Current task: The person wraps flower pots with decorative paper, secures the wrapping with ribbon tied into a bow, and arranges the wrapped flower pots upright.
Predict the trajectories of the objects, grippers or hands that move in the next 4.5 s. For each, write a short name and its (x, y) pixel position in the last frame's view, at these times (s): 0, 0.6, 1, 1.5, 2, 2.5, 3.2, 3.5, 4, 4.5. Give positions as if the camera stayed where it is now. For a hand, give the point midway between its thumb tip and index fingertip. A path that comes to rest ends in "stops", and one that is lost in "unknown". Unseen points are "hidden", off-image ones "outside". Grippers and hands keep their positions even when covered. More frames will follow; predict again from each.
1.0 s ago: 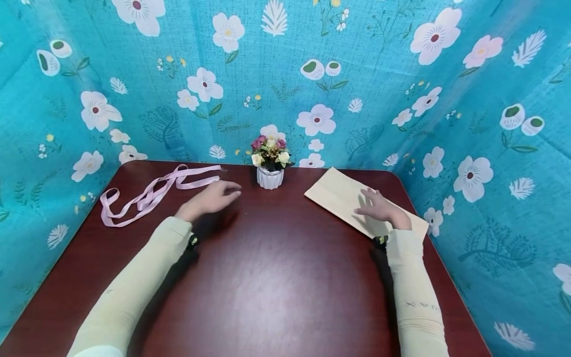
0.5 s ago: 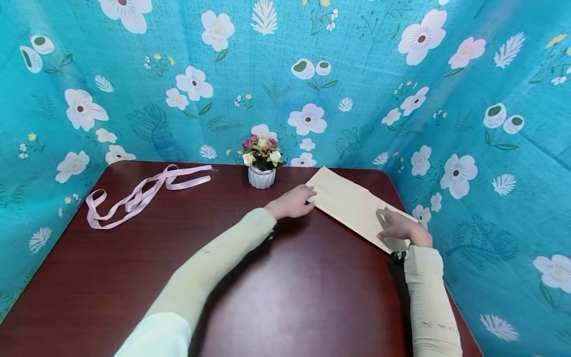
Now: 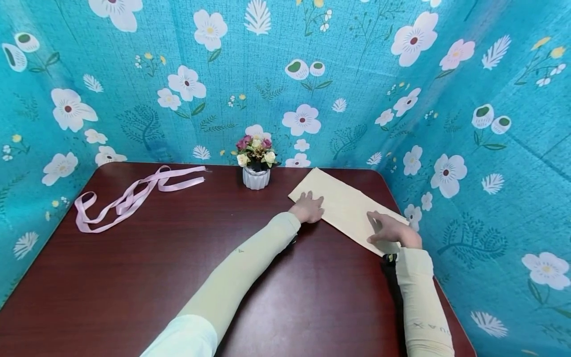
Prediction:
cream and green wrapping paper: (349, 210) (338, 215) (329, 222) (312, 228) (297, 236) (281, 246) (275, 245) stops
left hand: (328, 203) (320, 206) (307, 213) (294, 212) (281, 216) (266, 222) (260, 218) (262, 220) (262, 231) (263, 229)
right hand: (372, 226) (362, 233) (352, 249) (337, 263) (315, 280) (294, 291) (293, 250) (305, 229) (304, 230) (300, 227)

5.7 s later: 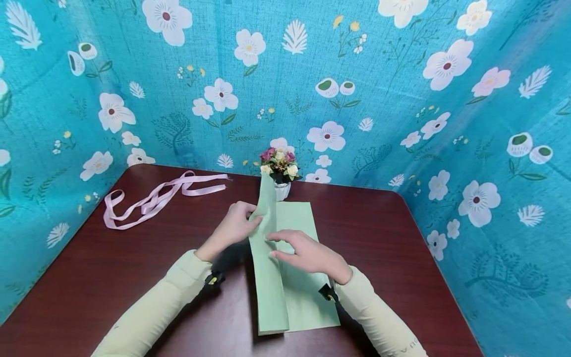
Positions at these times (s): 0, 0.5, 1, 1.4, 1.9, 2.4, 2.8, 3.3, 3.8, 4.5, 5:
cream and green wrapping paper: (282, 262) (267, 258) (264, 259) (268, 258) (273, 260) (278, 258) (280, 260) (280, 262) (281, 261) (279, 258) (280, 255)
left hand: (263, 221) (233, 216) (221, 221) (221, 216) (253, 255) (256, 258) (264, 270) (272, 291) (269, 291) (266, 289) (266, 283)
right hand: (273, 247) (287, 261) (298, 264) (303, 262) (307, 264) (312, 264) (315, 263) (306, 227) (288, 188) (283, 186) (288, 180)

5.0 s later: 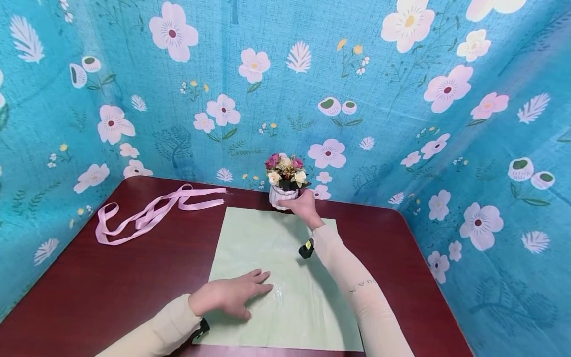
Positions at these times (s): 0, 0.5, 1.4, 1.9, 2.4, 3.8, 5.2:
cream and green wrapping paper: (279, 274) (285, 263) (285, 257) stops
white pot of flowers: (285, 183) (286, 186) (261, 212) (258, 227) (254, 233) (251, 238) (261, 238)
left hand: (264, 303) (271, 300) (273, 295) (273, 295) (273, 296) (273, 296) (281, 243)
right hand: (288, 195) (290, 201) (278, 220) (277, 233) (274, 237) (270, 239) (345, 244)

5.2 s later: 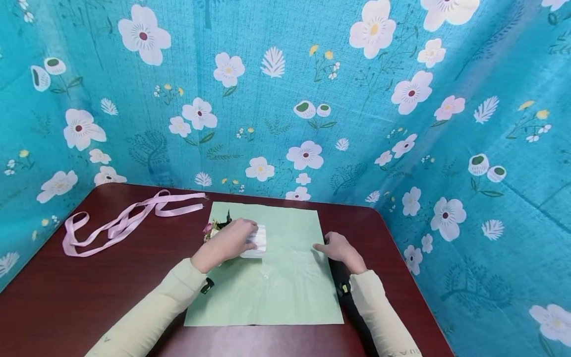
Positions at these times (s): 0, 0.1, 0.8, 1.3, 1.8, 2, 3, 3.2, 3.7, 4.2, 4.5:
white pot of flowers: (240, 239) (241, 239) (233, 244) (236, 245) (240, 243) (240, 244) (238, 251) (238, 251) (241, 251) (240, 251) (223, 261)
left hand: (261, 244) (262, 243) (260, 246) (260, 244) (261, 244) (261, 245) (262, 242) (262, 239) (263, 238) (264, 236) (264, 221)
right hand: (325, 243) (326, 243) (324, 241) (320, 239) (324, 242) (324, 242) (303, 219) (297, 218) (284, 215) (276, 213) (272, 213)

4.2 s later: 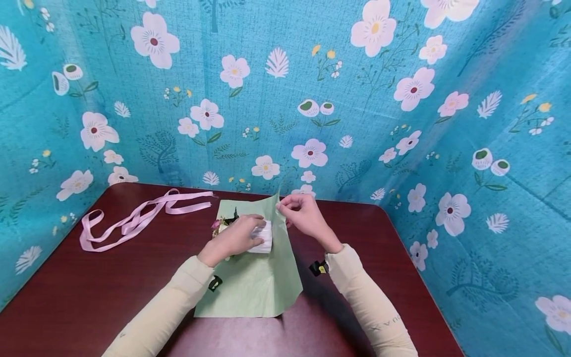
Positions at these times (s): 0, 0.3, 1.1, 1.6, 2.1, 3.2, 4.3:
cream and green wrapping paper: (272, 255) (271, 255) (266, 258) (255, 255) (255, 254) (247, 250) (244, 253)
white pot of flowers: (246, 235) (231, 240) (231, 240) (231, 240) (231, 240) (231, 240) (219, 236)
left hand: (270, 232) (269, 217) (265, 206) (263, 208) (255, 211) (239, 220) (233, 226)
right hand: (282, 209) (278, 209) (268, 211) (262, 214) (260, 218) (259, 226) (251, 232)

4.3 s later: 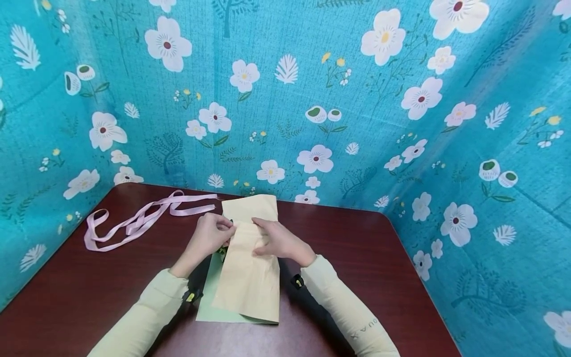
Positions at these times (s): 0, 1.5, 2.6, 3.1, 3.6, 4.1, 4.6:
cream and green wrapping paper: (249, 257) (254, 257) (254, 255) (254, 255) (253, 252) (255, 245) (261, 239)
white pot of flowers: (236, 239) (240, 242) (243, 240) (244, 239) (250, 238) (257, 236) (270, 233)
left hand: (239, 229) (256, 255) (258, 258) (259, 260) (256, 259) (262, 260) (264, 256)
right hand: (256, 236) (254, 247) (258, 246) (264, 239) (264, 236) (269, 241) (275, 240)

